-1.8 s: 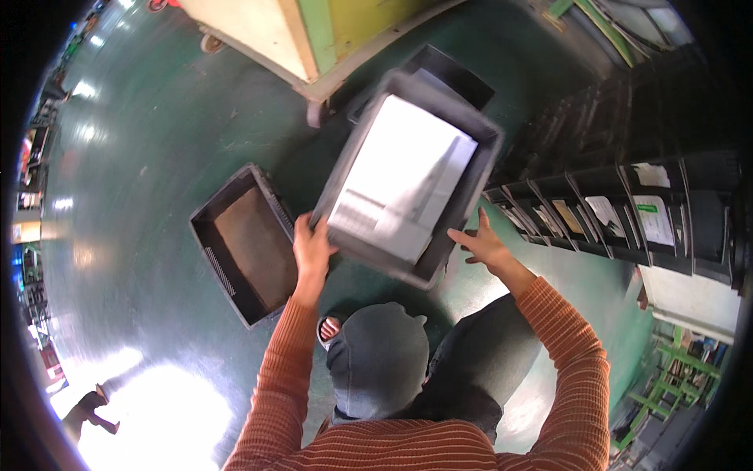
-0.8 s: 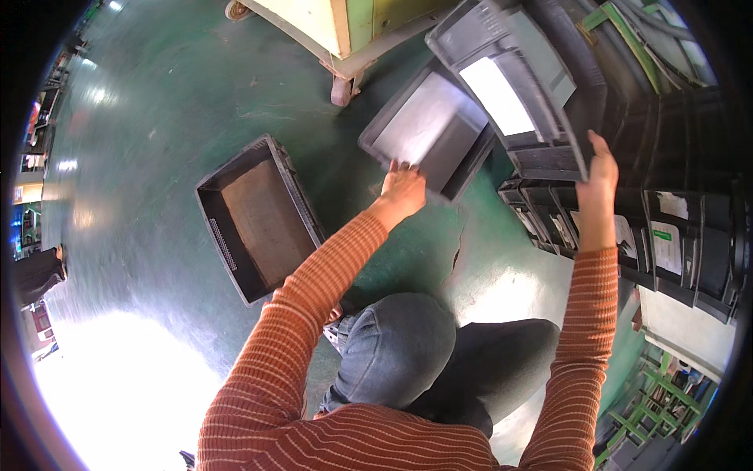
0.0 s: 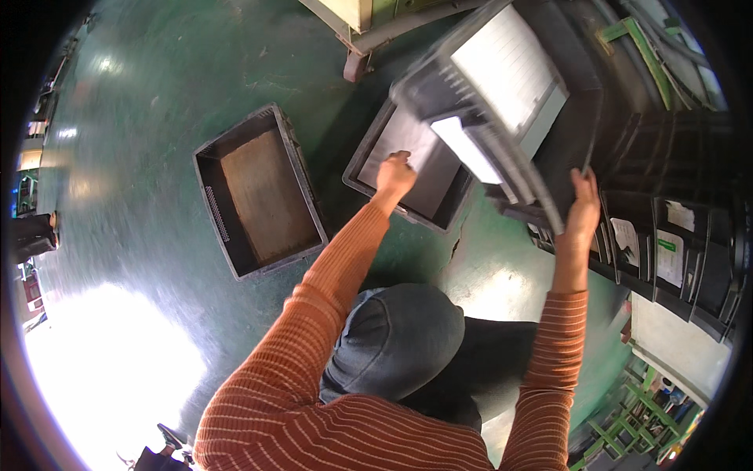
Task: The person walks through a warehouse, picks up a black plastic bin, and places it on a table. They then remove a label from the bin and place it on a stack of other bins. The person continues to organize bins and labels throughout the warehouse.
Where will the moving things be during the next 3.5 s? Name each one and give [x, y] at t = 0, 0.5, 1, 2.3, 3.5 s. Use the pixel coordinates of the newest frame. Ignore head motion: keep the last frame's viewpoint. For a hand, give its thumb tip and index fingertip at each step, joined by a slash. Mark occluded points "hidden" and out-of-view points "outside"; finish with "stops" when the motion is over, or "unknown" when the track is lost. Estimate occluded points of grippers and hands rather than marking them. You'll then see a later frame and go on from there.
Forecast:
black plastic bin with white label: [506, 112] [445, 143] [467, 102] [462, 67] hidden
white printed paper sheet: [508, 77] [439, 141] [464, 101] [465, 67] hidden
black plastic bin with pale bottom: [412, 162] [406, 161] [432, 153] [421, 114] hidden
black plastic bin with brown bottom: [261, 192] [261, 192] [261, 192] [259, 191] [200, 469]
left hand: [403, 168]/[403, 154] [369, 199]/[365, 188] [391, 153]/[389, 135] [251, 254]/[256, 253] outside/[208, 468]
right hand: [576, 171]/[574, 160] [487, 204]/[499, 193] [503, 155]/[519, 148] [503, 126]/[486, 131] [187, 38]/[206, 47]

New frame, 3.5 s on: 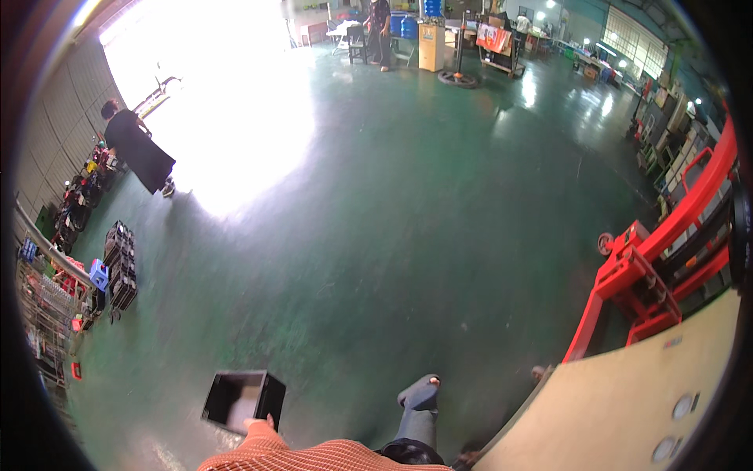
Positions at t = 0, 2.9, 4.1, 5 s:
black plastic bin with brown bottom: [244, 402] [542, 84] [564, 80] [605, 80]
left hand: [246, 419]/[255, 417] [543, 78]/[546, 81] [564, 73]/[565, 76] [600, 73]/[598, 74]
right hand: [458, 449]/[455, 451] [592, 110]/[592, 110] [604, 103]/[604, 104] [606, 79]/[607, 80]

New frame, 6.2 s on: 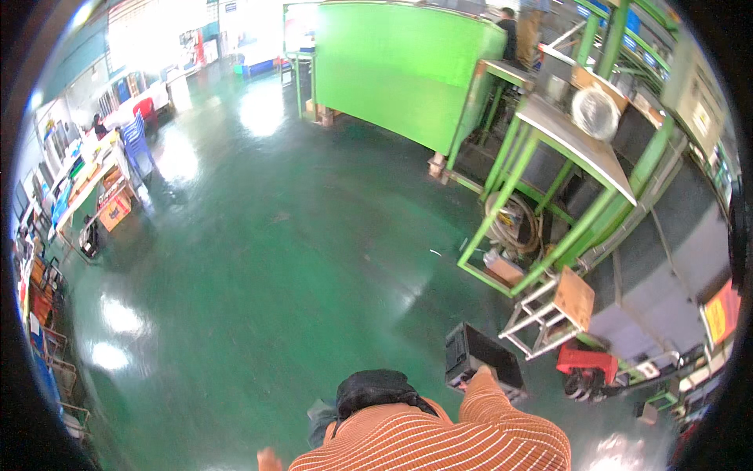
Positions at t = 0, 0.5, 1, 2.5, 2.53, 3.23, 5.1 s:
black plastic bin with brown bottom: [482, 360] [371, 256] [302, 184] [254, 95] [255, 94] [264, 80] [285, 82]
left hand: [270, 427]/[266, 424] [205, 292]/[204, 291] [199, 211]/[199, 215] [198, 108]/[197, 111] [201, 102]/[201, 104] [212, 105]/[211, 106] unknown
right hand: [472, 363]/[463, 367] [371, 270]/[365, 275] [303, 182]/[300, 188] [253, 96]/[252, 99] [253, 96]/[252, 99] [263, 80]/[261, 82] [288, 79]/[290, 80]

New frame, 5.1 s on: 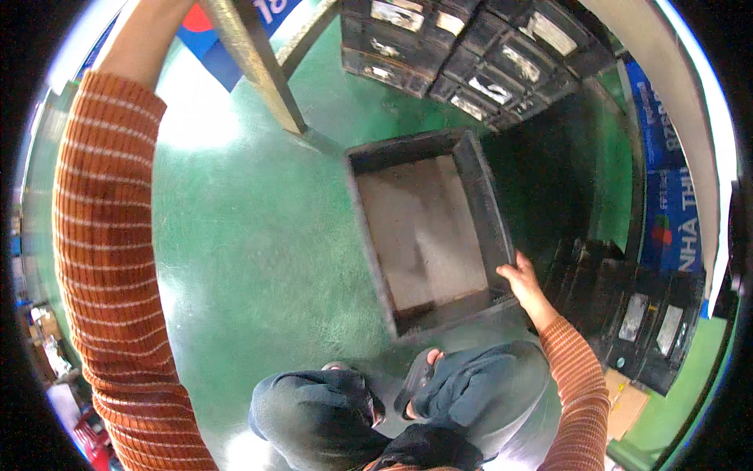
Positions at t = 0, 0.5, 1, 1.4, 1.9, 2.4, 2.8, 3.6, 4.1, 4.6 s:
black plastic bin with brown bottom: [429, 233] [524, 201] [556, 162] [531, 167] hidden hidden hidden hidden hidden hidden
right hand: [500, 269]/[500, 250] [542, 253]/[552, 251] [552, 206]/[546, 224] [542, 171]/[537, 178] [527, 139]/[542, 139] [513, 150]/[532, 135] [470, 279]/[466, 257] [502, 457]/[498, 440] outside unknown

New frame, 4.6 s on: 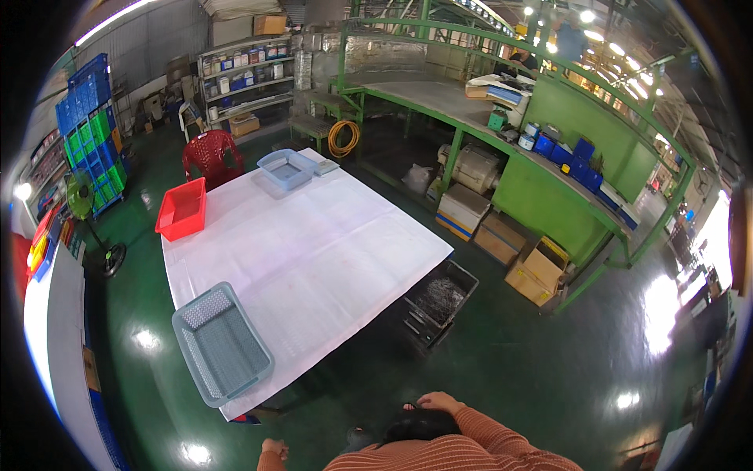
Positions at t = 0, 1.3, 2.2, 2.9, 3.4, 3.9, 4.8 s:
left hand: [282, 441]/[287, 450] [449, 421]/[445, 419] [497, 359]/[493, 359] [584, 328]/[579, 330] [581, 327]/[577, 328] [648, 293]/[647, 295] [658, 269]/[656, 270]
right hand: [420, 407]/[418, 403] [520, 453]/[517, 452] [564, 410]/[562, 410] [594, 407]/[592, 409] [637, 353]/[635, 354] [647, 359]/[645, 361] [670, 309]/[668, 311]

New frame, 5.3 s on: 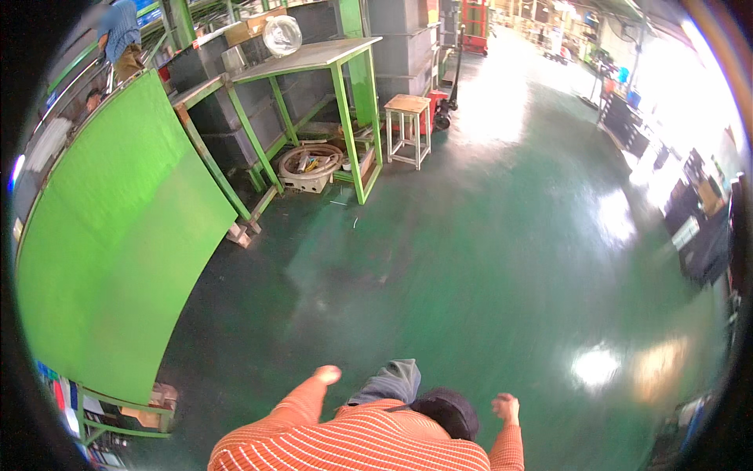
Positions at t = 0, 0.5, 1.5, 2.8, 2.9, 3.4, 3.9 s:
left hand: [339, 374]/[338, 374] [438, 236]/[434, 240] [522, 132]/[519, 134] [574, 85]/[574, 86] [571, 88]/[571, 89] [555, 93]/[554, 93] [569, 75]/[569, 76]
right hand: [498, 403]/[498, 397] [537, 293]/[535, 290] [577, 158]/[577, 160] [593, 126]/[592, 127] [593, 120]/[594, 121] [586, 94]/[586, 95] [590, 98]/[589, 99]

